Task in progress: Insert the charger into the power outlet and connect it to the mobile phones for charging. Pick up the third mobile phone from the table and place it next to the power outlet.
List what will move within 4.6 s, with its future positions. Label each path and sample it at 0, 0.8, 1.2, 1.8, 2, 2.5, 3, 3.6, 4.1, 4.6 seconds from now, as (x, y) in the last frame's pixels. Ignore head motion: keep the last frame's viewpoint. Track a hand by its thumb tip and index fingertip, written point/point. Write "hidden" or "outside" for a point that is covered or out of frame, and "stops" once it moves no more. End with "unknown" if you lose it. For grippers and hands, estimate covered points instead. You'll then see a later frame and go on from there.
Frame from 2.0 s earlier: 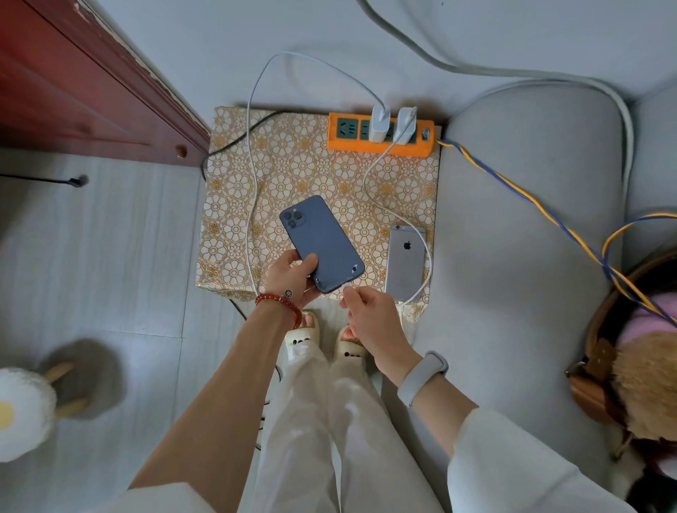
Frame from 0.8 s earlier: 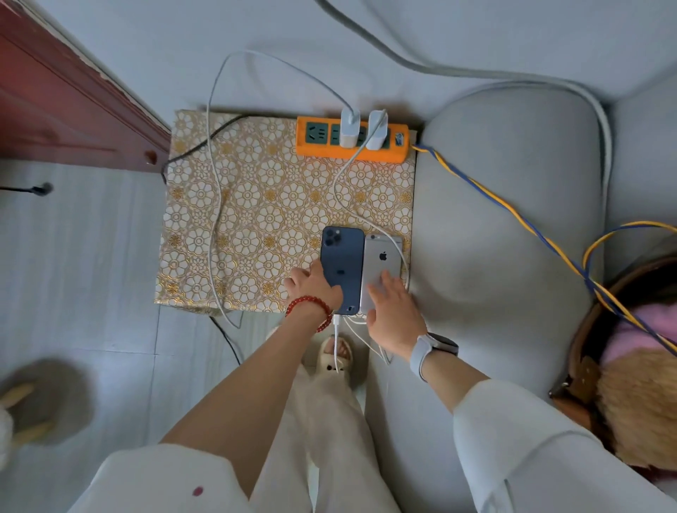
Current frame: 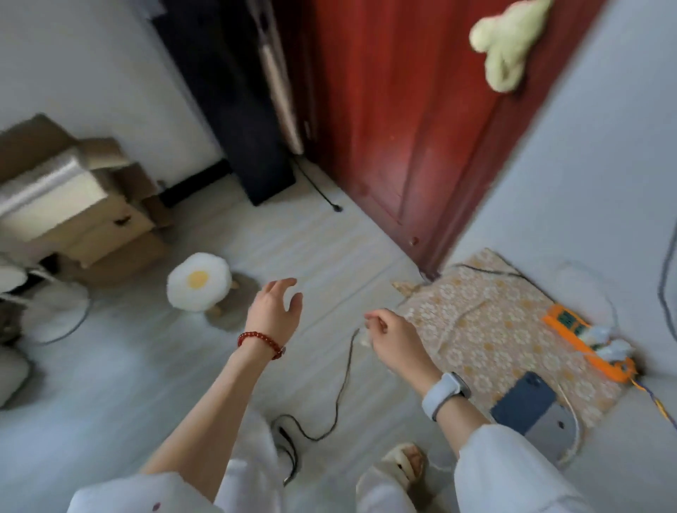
left hand: (297, 291)/(294, 278) outside outside unknown
right hand: (370, 318)/(361, 315) outside outside unknown

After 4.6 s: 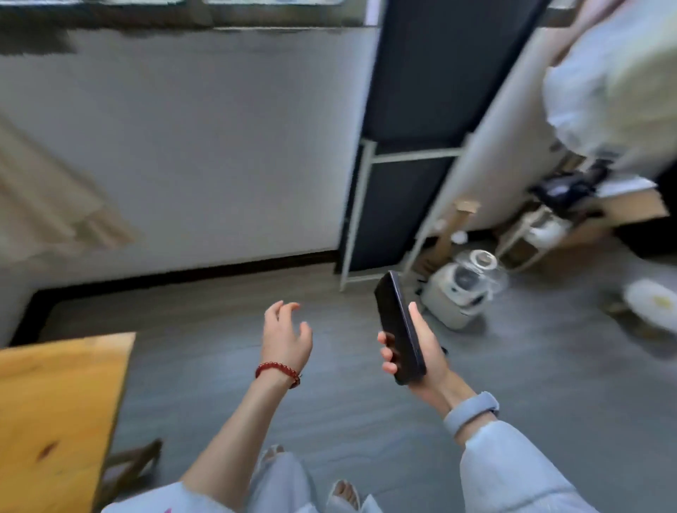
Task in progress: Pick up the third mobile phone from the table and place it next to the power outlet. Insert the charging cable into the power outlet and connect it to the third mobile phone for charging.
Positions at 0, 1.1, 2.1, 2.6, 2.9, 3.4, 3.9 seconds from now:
black phone with spider case: (400, 328) outside outside outside outside outside outside
left hand: (302, 321)/(297, 306) outside outside outside outside outside outside
right hand: (406, 303)/(381, 325) outside outside outside outside outside outside

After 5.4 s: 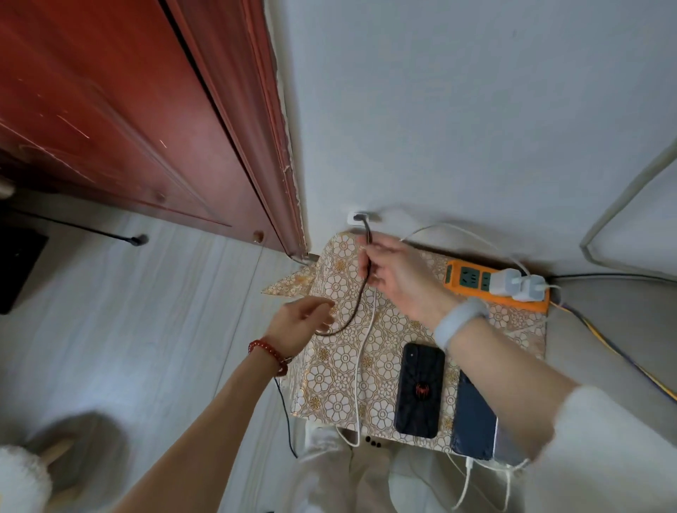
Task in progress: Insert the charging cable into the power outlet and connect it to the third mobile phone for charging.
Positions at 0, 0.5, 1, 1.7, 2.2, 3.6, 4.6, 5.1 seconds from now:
small white charger plug: (358, 218) (358, 293) (432, 360) (473, 278) (480, 282) stops
black multi-head charging cable: (353, 312) (344, 376) (289, 330) (375, 265) (386, 272) (410, 277) (380, 278) (348, 300)
left hand: (325, 304)/(333, 305) (362, 300)/(365, 307) (423, 358)/(423, 373) (408, 275)/(406, 275) (429, 276)/(426, 277) (446, 284)/(442, 284) (412, 294)/(411, 287) (339, 331)/(338, 334)
right hand: (366, 249)/(353, 242) (385, 374)/(367, 371) (431, 367)/(423, 339) (475, 286)/(471, 262) (488, 293)/(479, 268) (488, 278)/(488, 271) (484, 274)/(484, 254) (483, 289)/(489, 272)

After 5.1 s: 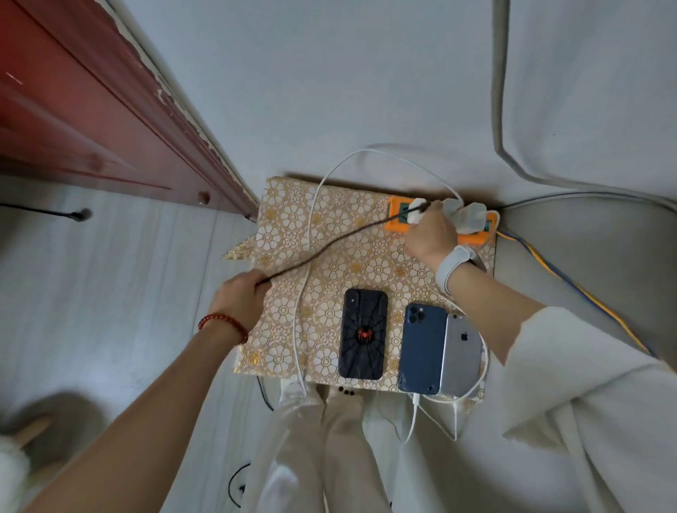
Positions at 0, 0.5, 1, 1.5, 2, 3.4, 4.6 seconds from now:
black multi-head charging cable: (312, 257) (284, 313) (289, 326) (304, 393) (254, 416) (280, 454) (237, 499)
left hand: (268, 282)/(269, 285) (259, 244)/(267, 257) (275, 348)/(285, 350) (246, 464)/(246, 485) (149, 397)/(173, 435) outside/(244, 472) outside
right hand: (421, 224)/(429, 206) (240, 387)/(232, 376) (327, 363)/(314, 353) (396, 293)/(384, 286) outside (366, 500)/(359, 494) (409, 469)/(411, 475)

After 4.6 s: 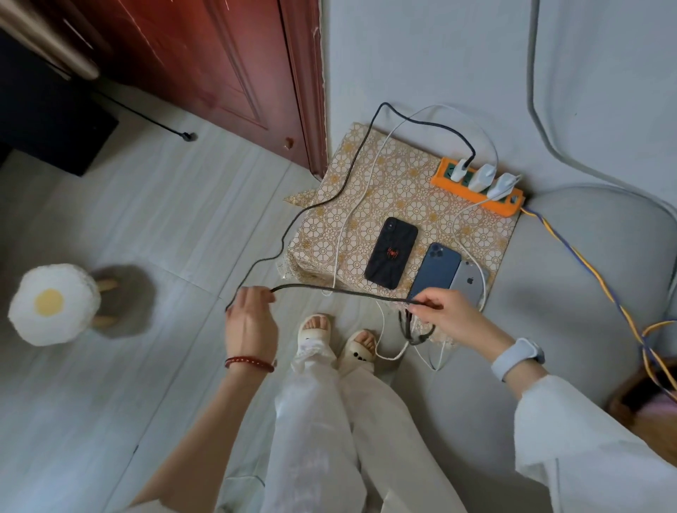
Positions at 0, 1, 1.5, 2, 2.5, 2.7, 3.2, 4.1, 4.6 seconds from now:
black multi-head charging cable: (291, 286) (357, 314) (331, 291) (338, 302) (391, 277) (385, 277) (358, 314) (364, 317) (375, 301)
left hand: (256, 310)/(270, 302) (341, 310)/(346, 307) (278, 294)/(285, 295) (284, 310)/(286, 311) (367, 257)/(372, 260) (385, 261)/(384, 258) (356, 294)/(354, 295) (364, 259)/(370, 259) (363, 260)/(368, 261)
right hand: (406, 308)/(406, 314) (369, 316)/(363, 318) (421, 299)/(422, 294) (454, 248)/(447, 247) (384, 279)/(380, 274) (377, 289)/(376, 287) (377, 307)/(375, 317) (381, 310)/(392, 290) (389, 303)/(390, 304)

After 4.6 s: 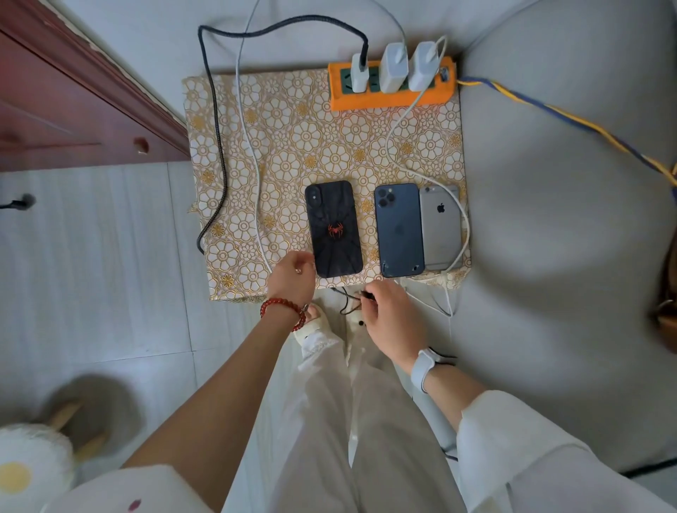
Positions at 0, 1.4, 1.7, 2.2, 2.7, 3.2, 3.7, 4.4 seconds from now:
black phone with spider case: (333, 228) (335, 229) (336, 235) (318, 238) (321, 238) (329, 244) (353, 239) (355, 236)
black multi-head charging cable: (347, 300) (341, 295) (343, 297) (355, 296) (356, 291) (358, 297) (359, 315) (359, 315)
left hand: (306, 262)/(313, 255) (319, 251)/(315, 245) (323, 248)/(331, 252) (308, 248)/(315, 250) (311, 249)/(319, 253) (321, 262)/(328, 264) (340, 254)/(341, 252) (360, 260)/(329, 243)
right hand: (365, 296)/(367, 294) (369, 263)/(361, 259) (371, 266)/(366, 263) (341, 292)/(338, 305) (343, 288)/(347, 316) (346, 296)/(354, 322) (386, 295)/(383, 294) (392, 269)/(386, 236)

